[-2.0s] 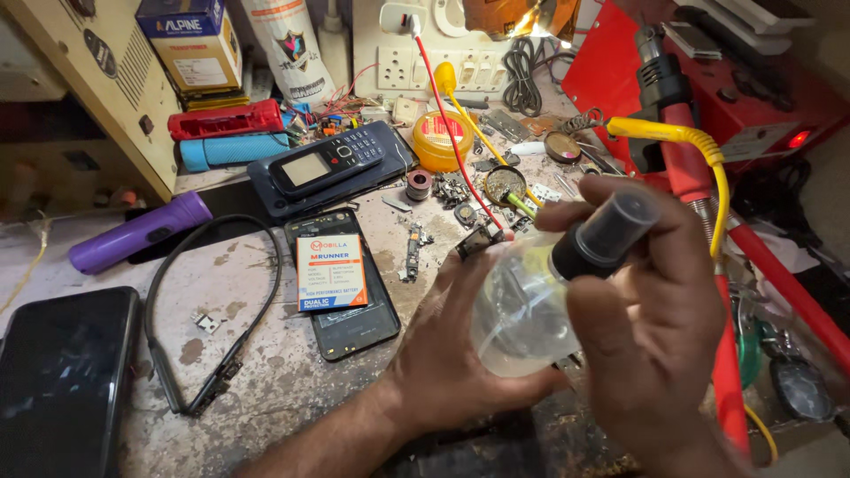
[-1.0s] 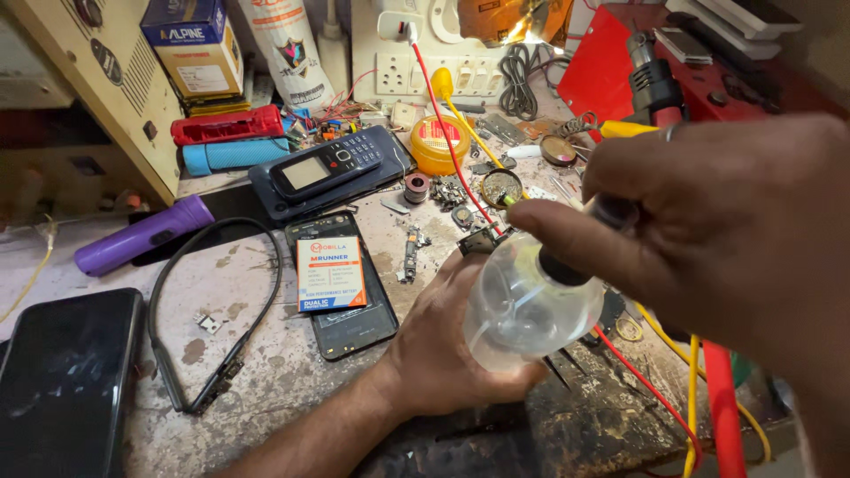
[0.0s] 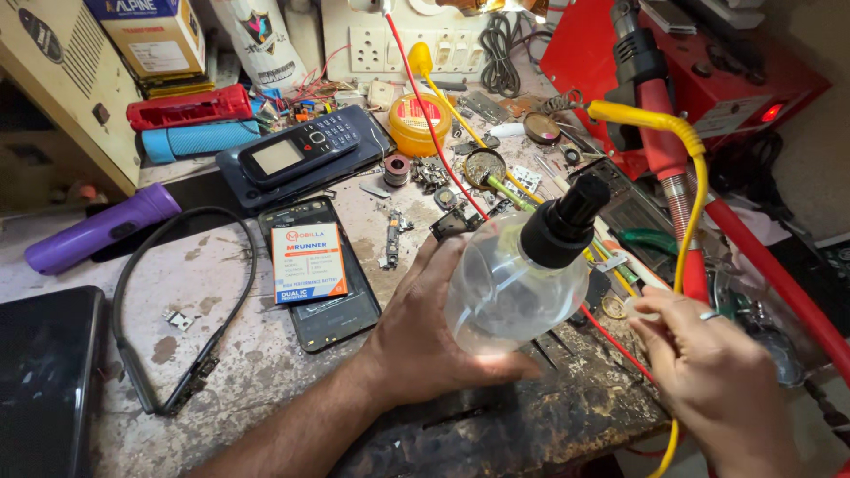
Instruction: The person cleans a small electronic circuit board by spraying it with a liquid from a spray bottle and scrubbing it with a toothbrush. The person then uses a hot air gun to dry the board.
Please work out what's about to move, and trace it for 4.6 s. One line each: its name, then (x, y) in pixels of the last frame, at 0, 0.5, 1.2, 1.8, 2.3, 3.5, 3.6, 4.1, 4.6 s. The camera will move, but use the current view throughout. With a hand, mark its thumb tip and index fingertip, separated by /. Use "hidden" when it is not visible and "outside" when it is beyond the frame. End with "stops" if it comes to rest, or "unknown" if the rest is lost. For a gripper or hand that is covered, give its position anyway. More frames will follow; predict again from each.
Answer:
clear spray bottle with black nozzle: (521, 281) (498, 282) (492, 269) (493, 256) (505, 274) (558, 310) (620, 292) outside (809, 162)
small circuit board: (450, 226) (418, 209) (388, 186) (403, 119) (412, 118) (416, 149) (418, 150) (435, 162) (441, 147)
left hand: (529, 378)/(487, 232) (431, 254)/(441, 205) (384, 175)/(385, 151) (404, 107)/(415, 66) (408, 110)/(418, 81) (393, 37)/(440, 124) (410, 48)/(417, 138) (447, 127)/(439, 128) (465, 135)/(461, 144)
right hand: (629, 324)/(641, 298) (534, 345)/(688, 236) (448, 279)/(583, 154) (430, 211)/(472, 49) (433, 220)/(480, 87) (493, 254)/(566, 90) (592, 232)/(734, 47) outside outside

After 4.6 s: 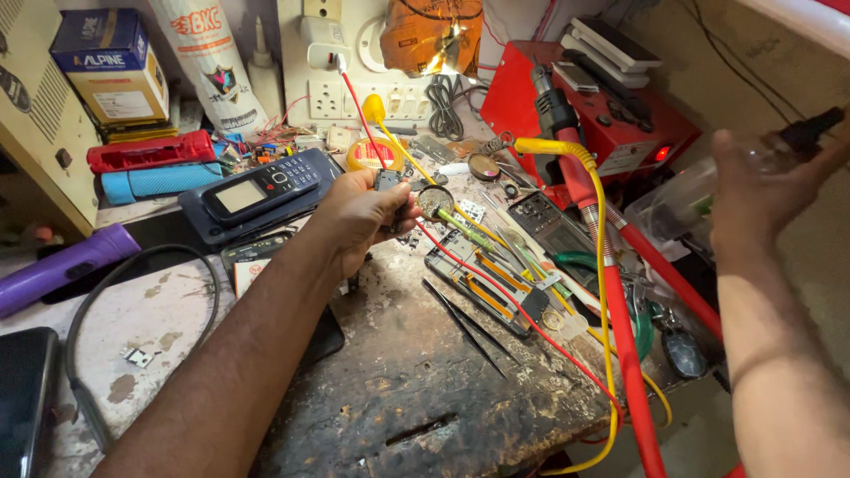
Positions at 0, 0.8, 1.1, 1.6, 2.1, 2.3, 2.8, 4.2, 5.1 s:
clear spray bottle with black nozzle: (691, 197) (669, 184) (682, 193) (674, 200) stops
small circuit board: (390, 194) (393, 206) (398, 208) (402, 209) (409, 210) (411, 211) (415, 201) (414, 241) (391, 244)
white and orange toothbrush: (560, 274) (560, 274) (560, 274) (560, 274) (540, 258) (545, 260) (524, 210) (442, 303) (426, 296)
left hand: (411, 183)/(408, 191) (400, 191)/(408, 194) (406, 194)/(414, 200) (406, 210)/(416, 195) (406, 215)/(425, 188) (412, 212)/(426, 194) (413, 188)/(434, 169) (394, 210)/(432, 205) (373, 222)/(402, 207)
right hand: (720, 160)/(839, 127) (673, 164)/(729, 127) (682, 176)/(736, 148) (601, 255)/(602, 254) (563, 277)/(558, 258) (565, 274)/(565, 257) (520, 255)/(523, 217) (457, 348)/(444, 297) (443, 361)/(434, 313)

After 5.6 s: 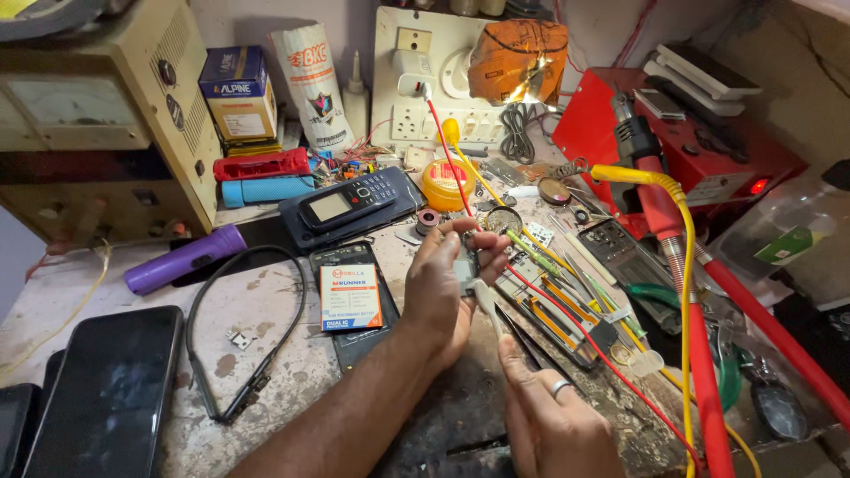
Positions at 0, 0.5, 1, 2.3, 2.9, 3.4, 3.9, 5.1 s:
small circuit board: (466, 263) (448, 257) (462, 276) (469, 274) (456, 265) (459, 264) (453, 263) (473, 279)
white and orange toothbrush: (499, 329) (496, 336) (479, 299) (473, 312) (479, 348) (477, 317) (487, 314) (479, 304)
left hand: (450, 231)/(471, 223) (421, 217)/(452, 221) (396, 208)/(487, 237) (426, 213)/(494, 234) (406, 205)/(463, 228) (419, 208)/(469, 228) (426, 214)/(458, 229) (439, 215)/(496, 237)
right hand: (512, 381)/(505, 331) (518, 388)/(507, 339) (498, 357)/(485, 309) (484, 361)/(475, 310) (496, 401)/(483, 352) (495, 379)/(488, 329) (497, 372)/(492, 326) (494, 339)/(486, 289)

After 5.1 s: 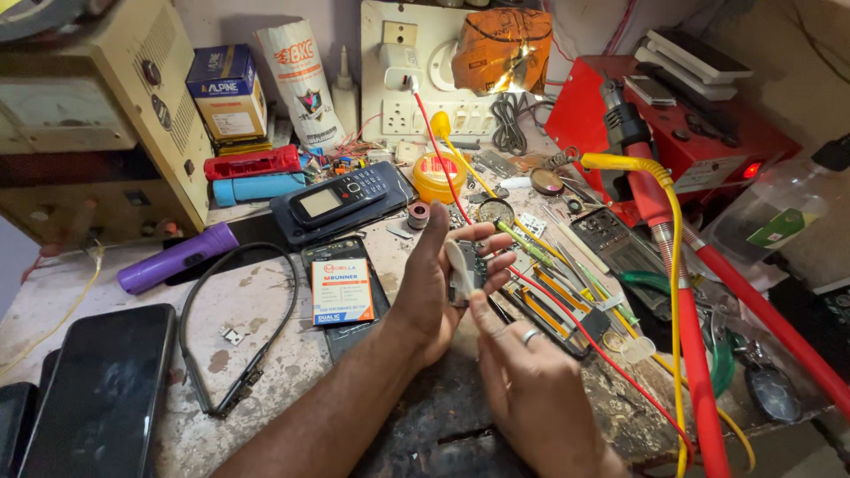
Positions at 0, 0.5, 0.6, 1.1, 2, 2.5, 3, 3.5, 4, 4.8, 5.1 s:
small circuit board: (466, 270) (468, 257) (468, 255) (441, 241) (439, 244) (439, 246) (444, 245) (480, 250) (450, 252) (452, 255) (459, 257)
white and orange toothbrush: (471, 293) (495, 284) (497, 288) (503, 304) (488, 290) (487, 297) (492, 290) (520, 284) (522, 265) (492, 279) (481, 276)
left hand: (431, 206)/(490, 228) (459, 227)/(476, 211) (455, 223)/(474, 209) (422, 219)/(436, 203) (427, 218)/(431, 199) (452, 248)/(430, 215) (442, 238)/(424, 214) (471, 240)/(461, 217) (411, 209)/(471, 226) (418, 214)/(489, 219) (429, 218)/(491, 224)
right hand: (487, 329)/(478, 279) (502, 339)/(498, 288) (503, 338)/(499, 287) (510, 354)/(508, 308) (492, 340)/(489, 292) (491, 344)/(491, 295) (495, 343)/(493, 293) (509, 283)/(502, 271) (520, 291)/(514, 263) (491, 317)/(496, 289) (485, 315)/(488, 288)

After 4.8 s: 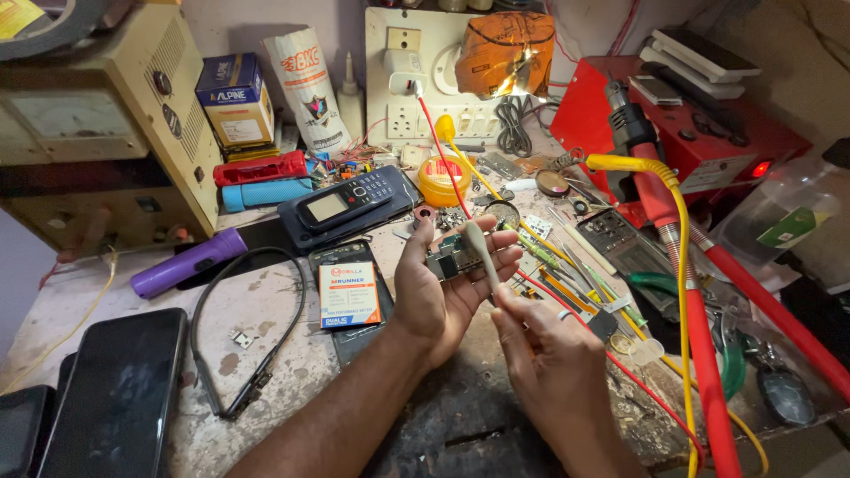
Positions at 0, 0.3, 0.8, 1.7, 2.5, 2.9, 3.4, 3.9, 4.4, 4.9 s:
small circuit board: (456, 258) (463, 260) (462, 256) (465, 254) (463, 259) (469, 258) (474, 260) (470, 255) (468, 252) (464, 248)
white and orange toothbrush: (495, 281) (484, 279) (485, 261) (461, 296) (489, 275) (472, 290) (467, 286) (464, 302) stops
left hand: (422, 218)/(493, 222) (433, 222)/(495, 227) (436, 220)/(499, 227) (396, 208)/(502, 226) (393, 210)/(506, 229) (391, 212)/(506, 229) (393, 207)/(516, 231) (385, 205)/(507, 226) (398, 207)/(507, 216) (406, 206)/(491, 211)
right hand: (495, 319)/(500, 292) (488, 318)/(492, 290) (490, 294)/(492, 267) (471, 328)/(479, 301) (491, 321)/(495, 296) (482, 328)/(487, 297) (476, 333)/(482, 302) (476, 337)/(481, 312) (478, 330)/(482, 306) (482, 349)/(484, 325)

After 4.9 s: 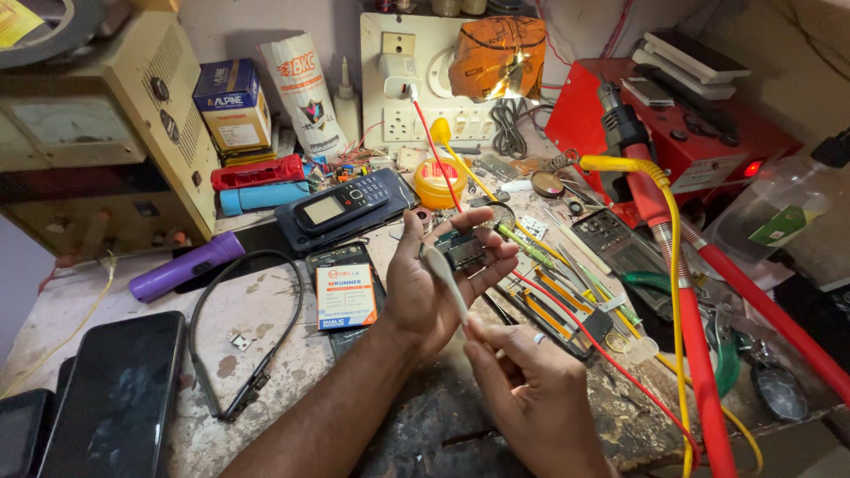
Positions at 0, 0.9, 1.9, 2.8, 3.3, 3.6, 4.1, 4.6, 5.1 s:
white and orange toothbrush: (460, 305) (469, 311) (501, 287) (479, 311) (481, 309) (480, 291) (479, 298) (481, 308) (487, 310)
left hand: (402, 209)/(485, 214) (427, 221)/(469, 213) (443, 230)/(478, 209) (422, 219)/(466, 212) (436, 225)/(474, 208) (443, 230)/(484, 209) (411, 212)/(462, 212) (414, 215)/(455, 211) (424, 216)/(464, 210)
right hand: (478, 349)/(480, 325) (485, 339)/(492, 312) (495, 333)/(502, 307) (483, 356)/(485, 332) (488, 356)/(492, 328) (494, 335)/(495, 310) (488, 344)/(492, 318) (488, 352)/(492, 327) (500, 338)/(507, 312)

